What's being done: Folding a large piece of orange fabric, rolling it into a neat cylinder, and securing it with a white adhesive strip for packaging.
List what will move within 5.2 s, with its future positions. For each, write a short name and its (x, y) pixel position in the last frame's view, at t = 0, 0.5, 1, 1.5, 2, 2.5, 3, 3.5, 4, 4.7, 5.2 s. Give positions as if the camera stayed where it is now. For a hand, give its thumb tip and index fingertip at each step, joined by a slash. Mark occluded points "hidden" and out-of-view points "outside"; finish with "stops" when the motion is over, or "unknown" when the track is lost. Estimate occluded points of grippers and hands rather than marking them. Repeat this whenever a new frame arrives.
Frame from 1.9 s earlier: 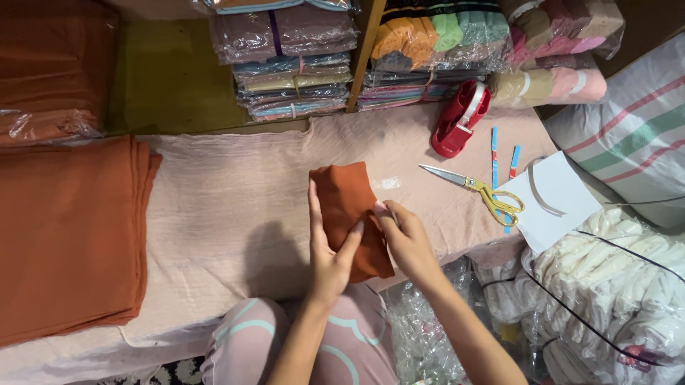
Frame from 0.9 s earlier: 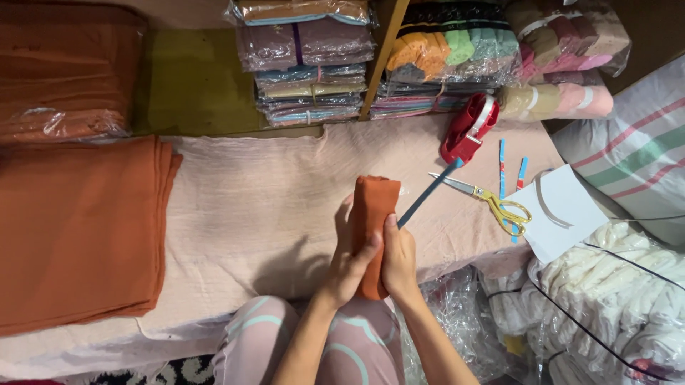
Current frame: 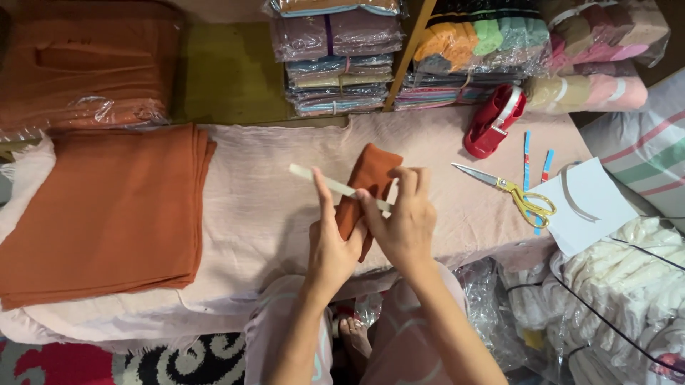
rolled orange fabric: (365, 200) (360, 194) (362, 198) (334, 204) (329, 204) (330, 207) (327, 223) (336, 210) (327, 206) (318, 212) (317, 215)
white paper strip with blue back: (342, 188) (346, 192) (346, 202) (335, 225) (336, 223) (336, 224) (336, 249) (343, 222) (336, 215) (327, 220) (327, 222)
left hand: (363, 224)/(318, 169) (358, 215)/(341, 176) (335, 192)/(350, 174) (322, 203)/(340, 207) (322, 200)/(327, 211) (324, 200)/(337, 209) (324, 215)/(341, 215) (306, 209)/(347, 190) (359, 209)/(332, 185) (348, 207)/(313, 189) (347, 210)/(316, 191)
right hand: (357, 193)/(391, 176) (359, 196)/(371, 193) (346, 203)/(360, 192) (340, 226)/(347, 213) (357, 207)/(359, 213) (353, 201)/(354, 211) (348, 221)/(343, 193) (354, 202)/(365, 214) (369, 189)/(362, 205) (362, 194)/(357, 212) (368, 193)/(361, 213)

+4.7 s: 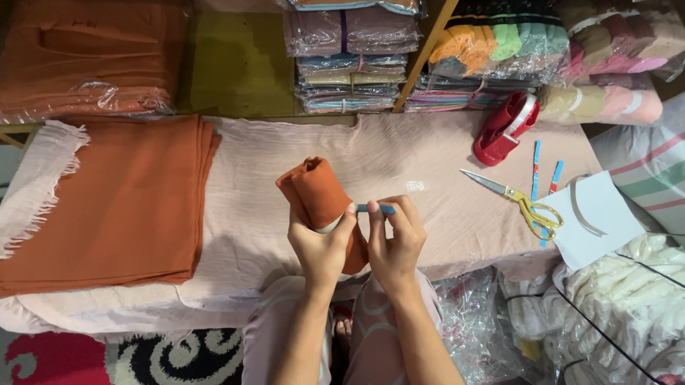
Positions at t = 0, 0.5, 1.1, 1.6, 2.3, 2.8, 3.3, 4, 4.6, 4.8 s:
rolled orange fabric: (326, 214) (326, 217) (320, 213) (319, 206) (311, 204) (332, 208) (339, 213) (359, 208) (366, 202) (363, 203)
white paper strip with blue back: (336, 222) (336, 225) (331, 227) (343, 219) (320, 216) (333, 223) (349, 220) (368, 216) (369, 211) (365, 211)
left hand: (358, 210)/(322, 190) (357, 213)/(325, 192) (345, 212)/(310, 183) (332, 202)/(308, 195) (275, 190)/(289, 165) (297, 201)/(314, 168) (344, 212)/(321, 178) (337, 202)/(307, 183) (378, 217)/(373, 200) (372, 216)/(367, 200)
right hand: (374, 198)/(368, 216) (380, 197)/(372, 217) (359, 210)/(350, 216) (349, 216)/(340, 218) (336, 235)/(321, 218) (332, 223)/(338, 225) (342, 228)/(338, 215) (371, 207)/(366, 197) (386, 199)/(382, 197) (383, 201)/(380, 200)

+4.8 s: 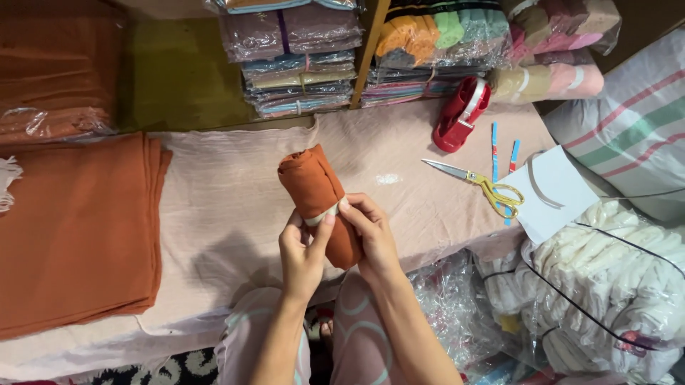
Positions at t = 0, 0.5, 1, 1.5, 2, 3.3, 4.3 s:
left hand: (332, 219)/(326, 203) (328, 214)/(323, 209) (319, 211)/(311, 206) (329, 214)/(322, 209) (324, 213)/(317, 207) stops
right hand: (343, 203)/(339, 202) (344, 203)/(340, 203) (455, 151)/(462, 147) (467, 117)/(469, 126) (461, 122)/(465, 122) (480, 112)/(473, 126) (471, 102)/(461, 114)

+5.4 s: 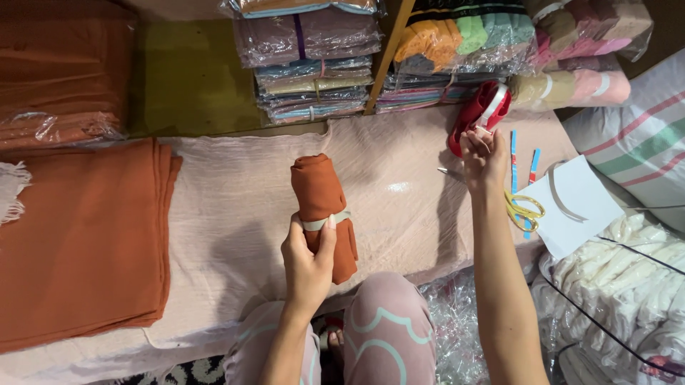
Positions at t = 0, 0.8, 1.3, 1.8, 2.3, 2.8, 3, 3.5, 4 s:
right hand: (505, 126)/(485, 132) (503, 129)/(483, 136) (487, 130)/(484, 145) (467, 142)/(465, 154) (392, 193)/(372, 224) (347, 207)/(354, 232) (341, 209)/(353, 228) (342, 220)/(355, 221) (343, 225)/(359, 224)

